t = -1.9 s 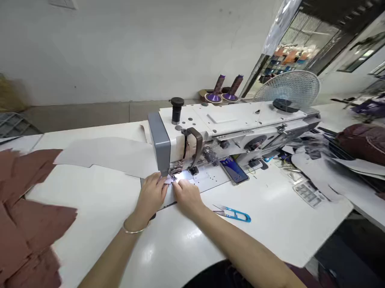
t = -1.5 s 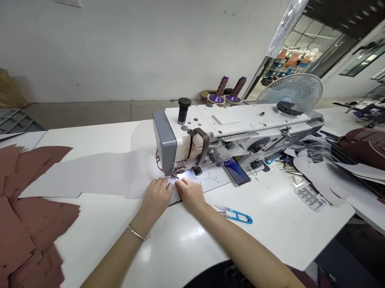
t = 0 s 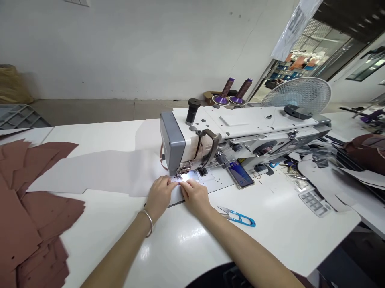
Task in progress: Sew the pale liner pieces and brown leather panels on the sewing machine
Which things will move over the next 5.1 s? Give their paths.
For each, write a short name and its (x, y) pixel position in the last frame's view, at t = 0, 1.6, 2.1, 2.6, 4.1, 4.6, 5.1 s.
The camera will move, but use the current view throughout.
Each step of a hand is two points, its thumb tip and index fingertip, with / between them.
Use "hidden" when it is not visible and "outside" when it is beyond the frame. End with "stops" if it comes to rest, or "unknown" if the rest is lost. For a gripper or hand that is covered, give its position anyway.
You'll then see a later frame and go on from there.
pale-backed brown leather panel: (107, 173) (105, 171) (123, 150) (163, 253) (177, 247) (174, 244) (174, 242)
pale-backed brown leather panel: (147, 134) (147, 134) (147, 134) (147, 134) (147, 134) (136, 155) (138, 150)
left hand: (170, 185)/(178, 184) (166, 183)/(173, 177) unknown

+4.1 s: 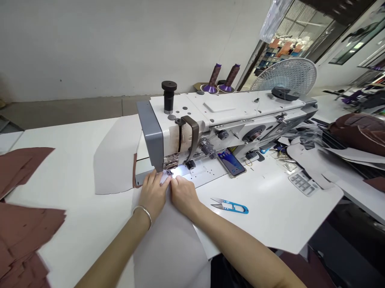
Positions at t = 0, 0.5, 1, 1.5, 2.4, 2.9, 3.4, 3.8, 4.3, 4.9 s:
pale-backed brown leather panel: (170, 244) (167, 242) (167, 240) (168, 237) (166, 225) (166, 217) (164, 210) (163, 202) (159, 188) (154, 180)
pale-backed brown leather panel: (115, 160) (115, 154) (115, 148) (115, 144) (115, 137) (114, 133) (115, 131) (115, 129) (116, 126) (117, 124)

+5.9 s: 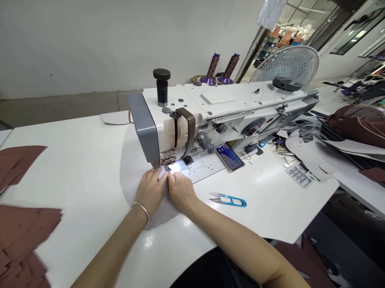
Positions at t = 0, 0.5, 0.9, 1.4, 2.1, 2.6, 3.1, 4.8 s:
pale-backed brown leather panel: (143, 168) (139, 163) (136, 159) (135, 155) (135, 151) (132, 149) (136, 143) (134, 140)
left hand: (161, 179)/(168, 173) (160, 179)/(168, 173) (160, 180)/(167, 173) (162, 181)/(167, 175) (163, 181)/(167, 177) (156, 178)/(163, 168) (156, 179)/(163, 170) (154, 154)/(155, 156)

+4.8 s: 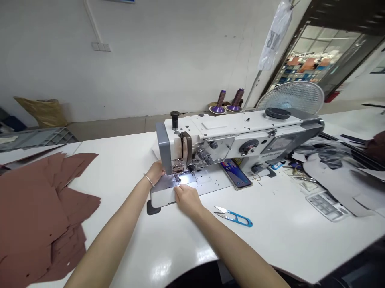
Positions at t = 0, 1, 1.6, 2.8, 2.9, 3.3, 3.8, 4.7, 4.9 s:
pale-backed brown leather panel: (30, 216) hidden (135, 188) (140, 199) (139, 198) (137, 198) (136, 197) stops
right hand: (180, 192)/(179, 195) (178, 195)/(176, 195) (163, 199)/(162, 211) (184, 191)/(184, 193) (183, 190)/(184, 194) (185, 192)/(184, 195) (184, 194)/(181, 195) (183, 191)/(181, 192) (183, 190)/(182, 192)

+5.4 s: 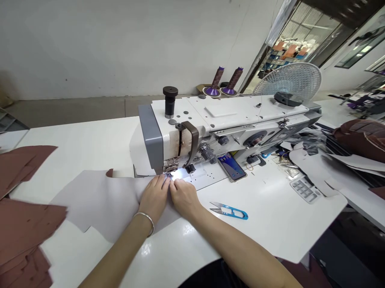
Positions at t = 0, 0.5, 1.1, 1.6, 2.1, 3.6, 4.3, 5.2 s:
pale-backed brown leather panel: (111, 203) (110, 204) (110, 202) (111, 194) (108, 175) (112, 152) (106, 153) (89, 175)
left hand: (165, 186)/(169, 179) (164, 187)/(168, 180) (164, 189)/(168, 179) (161, 187)/(164, 179) (155, 182)/(163, 176) (163, 191)/(167, 183) (161, 186)/(166, 178) (162, 184)/(164, 184)

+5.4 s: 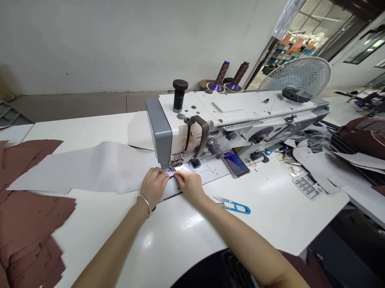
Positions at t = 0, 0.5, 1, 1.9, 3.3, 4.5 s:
pale-backed brown leather panel: (96, 169) (96, 169) (95, 168) (94, 168) (93, 167) (169, 251)
left hand: (167, 175)/(169, 177) (168, 175)/(170, 176) (167, 177)/(172, 178) (165, 178)/(172, 178) (165, 175)/(171, 173) outside
right hand: (177, 174)/(174, 177) (177, 181)/(175, 181) (178, 181)/(176, 182) (178, 183)/(176, 182) (178, 181)/(176, 181) (179, 180)/(178, 182)

